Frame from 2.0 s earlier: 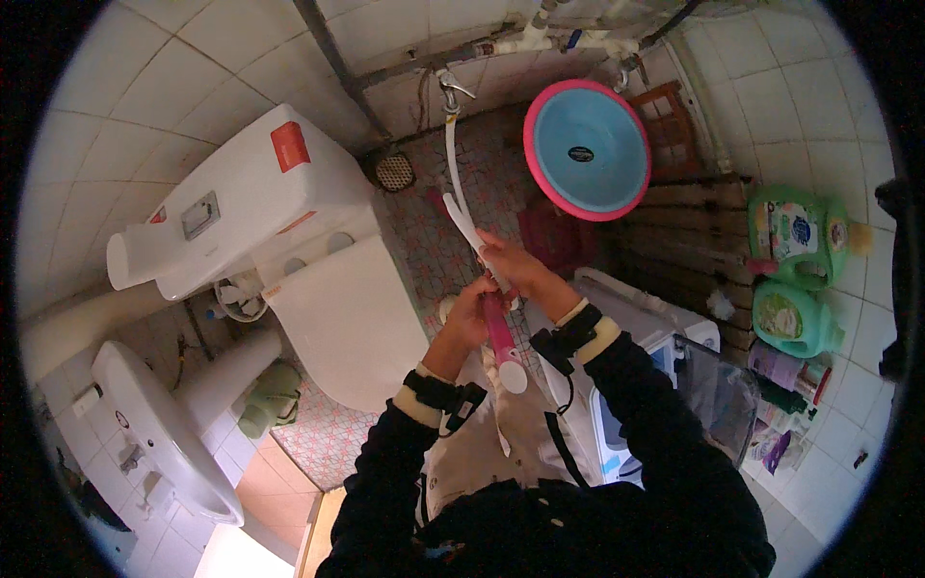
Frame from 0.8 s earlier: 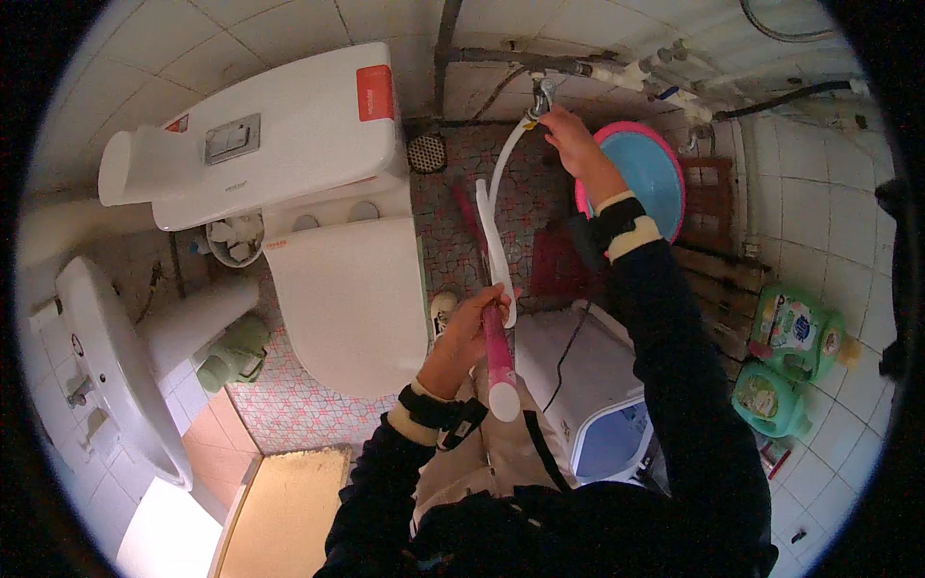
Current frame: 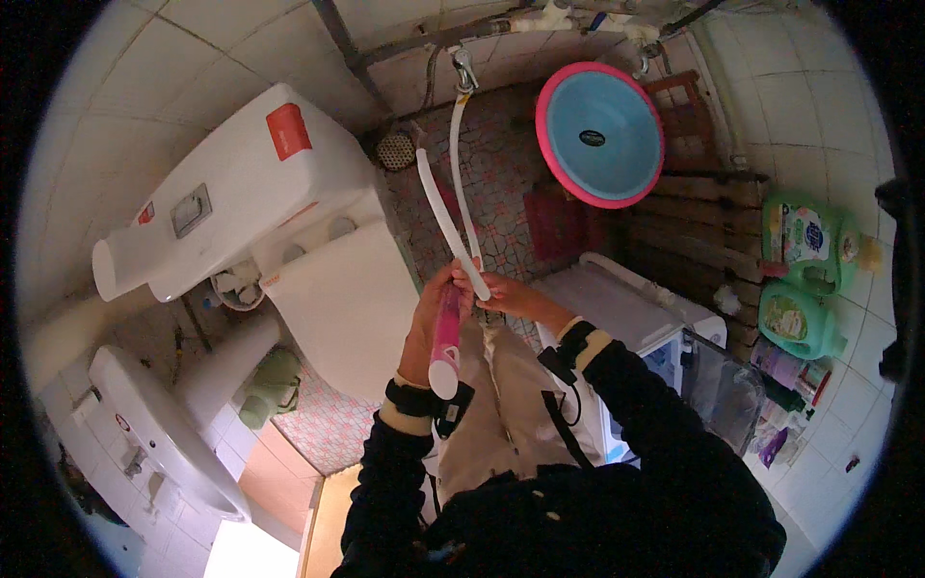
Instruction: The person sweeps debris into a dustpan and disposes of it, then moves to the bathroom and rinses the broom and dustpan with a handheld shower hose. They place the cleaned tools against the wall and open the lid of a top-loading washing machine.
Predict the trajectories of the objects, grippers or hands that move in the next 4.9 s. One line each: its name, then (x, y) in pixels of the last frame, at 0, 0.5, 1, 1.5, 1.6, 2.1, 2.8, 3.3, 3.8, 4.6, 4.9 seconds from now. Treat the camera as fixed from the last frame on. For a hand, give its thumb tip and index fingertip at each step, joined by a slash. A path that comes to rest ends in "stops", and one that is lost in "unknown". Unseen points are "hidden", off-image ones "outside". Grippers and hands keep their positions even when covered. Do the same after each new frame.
white flexible hose: (477, 283) (503, 247) (534, 240) (587, 260) (594, 258) (610, 238) (559, 202) (555, 191) (575, 184) (609, 206) (609, 206)
pink-handled broom: (452, 282) (447, 278) (446, 278) (441, 280) (442, 278) (452, 278) (505, 241) (506, 241) (527, 236) (669, 273) (713, 276)
left hand: (453, 264)/(466, 259) (441, 284)/(454, 282) (438, 290)/(443, 292) (430, 289)/(444, 287) (428, 289)/(442, 285) (440, 289)/(450, 287) (497, 242)/(508, 245) (496, 247)/(513, 251) (521, 232)/(531, 239) (528, 335)/(537, 335) (617, 303)/(620, 301)
right hand: (480, 301)/(470, 284) (504, 262)/(503, 254) (539, 254)/(536, 246) (589, 260)/(583, 251) (603, 254)/(597, 246) (641, 217)/(630, 217) (627, 165)/(622, 169) (625, 163)/(633, 154) (566, 196)/(564, 182) (670, 275)/(670, 271) (711, 274)/(708, 274)

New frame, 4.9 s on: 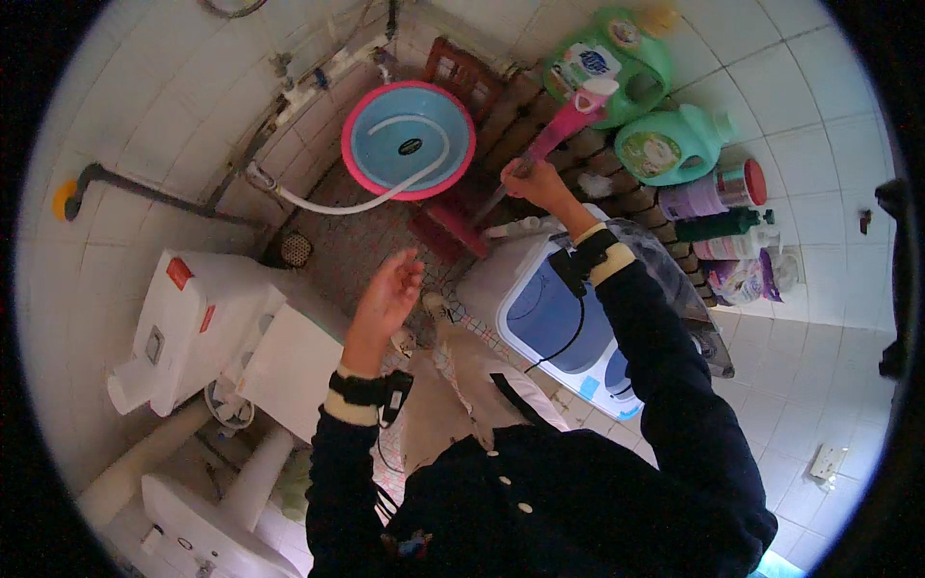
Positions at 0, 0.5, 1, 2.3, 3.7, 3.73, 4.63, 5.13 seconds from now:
pink-handled broom: (513, 176) (565, 133) (575, 111) (576, 109) (573, 131) (575, 135) (607, 210) (607, 210)
left hand: (399, 257)/(411, 253) (544, 109)/(548, 96) (548, 103)/(561, 113) (544, 97)/(558, 105) (529, 108)/(540, 106) (528, 110)/(535, 107) (398, 359)/(408, 348) (384, 407)/(392, 396)
right hand: (507, 177)/(509, 178) (537, 144)/(543, 142) (554, 125)/(561, 116) (549, 133)/(552, 125) (563, 123)/(567, 118) (570, 124)/(573, 122) (484, 328)/(474, 317) (518, 321)/(513, 320)

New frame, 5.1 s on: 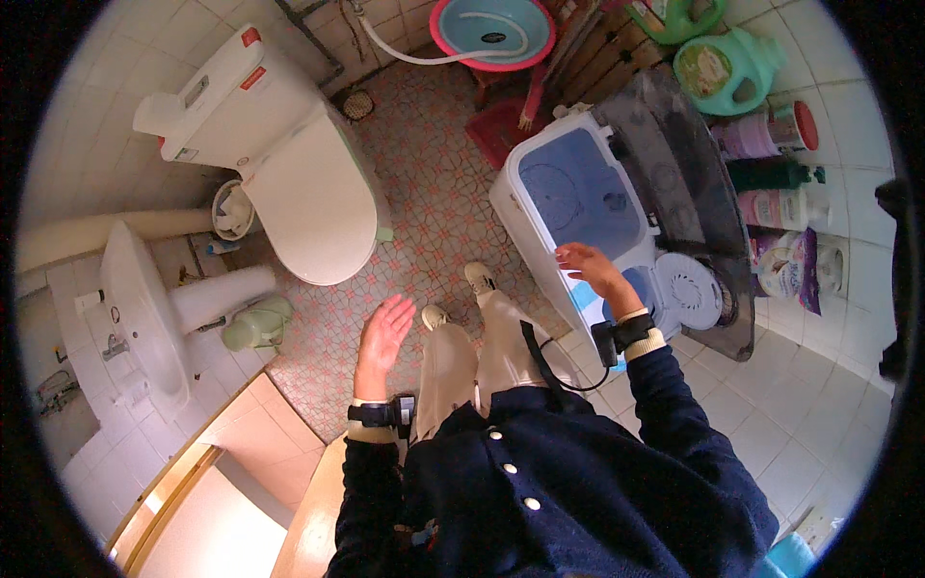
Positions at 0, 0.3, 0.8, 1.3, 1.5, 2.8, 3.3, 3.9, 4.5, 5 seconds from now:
pink-handled broom: (567, 40) (567, 40) (567, 40) (567, 40) (567, 40) (567, 40) (567, 40) (567, 40) (567, 40) (438, 13)
small twin-tub washing machine: (600, 224) (600, 224) (600, 224) (600, 224) (601, 252) (576, 271) (596, 290) (588, 280) (568, 282) (595, 250)
left hand: (384, 306)/(398, 298) (387, 324)/(401, 313) (369, 353)/(378, 344) (427, 211)/(429, 203) (475, 166)/(466, 153) (474, 157)/(470, 139) (517, 160)/(517, 143) (516, 163)/(517, 147) (432, 123)/(430, 114) (459, 34)/(440, 13)
right hand: (565, 253)/(559, 252) (596, 273)/(586, 270) (624, 316)/(621, 318) (620, 333)/(631, 340) (614, 327)/(638, 336) (624, 335)/(640, 333) (633, 361)/(660, 361) (638, 353)/(660, 358) (636, 360)/(640, 366) (583, 254)/(588, 244)

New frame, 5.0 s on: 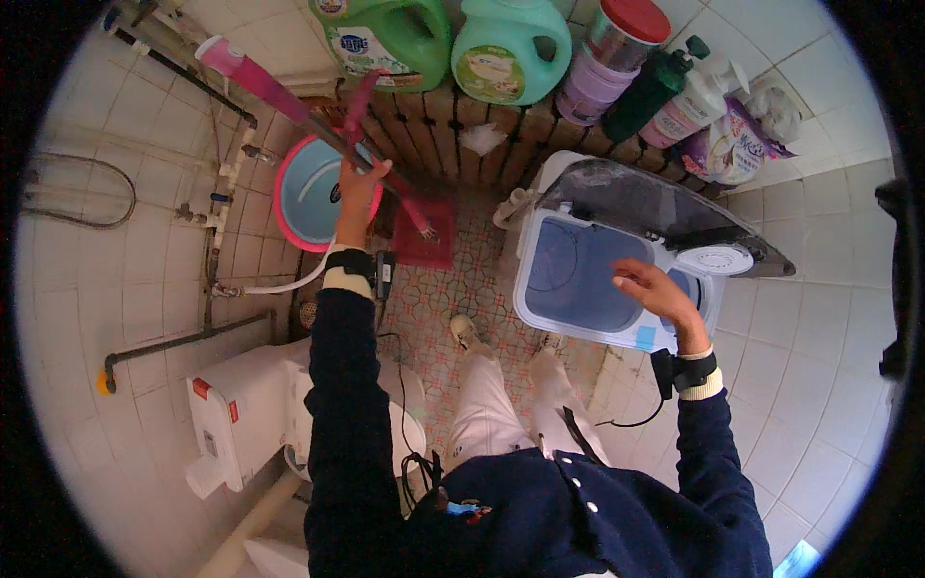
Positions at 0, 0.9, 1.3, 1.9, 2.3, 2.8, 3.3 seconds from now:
pink-handled broom: (344, 149) (415, 156) (470, 162) (481, 152) (457, 170) (426, 136) (433, 131)
red long-handled dustpan: (423, 234) (423, 234) (475, 249) (479, 239) (471, 234) (461, 224) (465, 217)
left hand: (384, 163)/(350, 152) (438, 160)/(435, 150) (488, 167)/(481, 157) (488, 163)/(477, 165) (464, 173)/(461, 162) (443, 144)/(427, 134) (461, 146)/(446, 124)
right hand: (619, 284)/(615, 268) (605, 307)/(603, 296) (611, 314)/(609, 302) (617, 326)/(613, 313) (610, 324)/(607, 312) (601, 318)/(598, 306) (595, 312)/(592, 302)

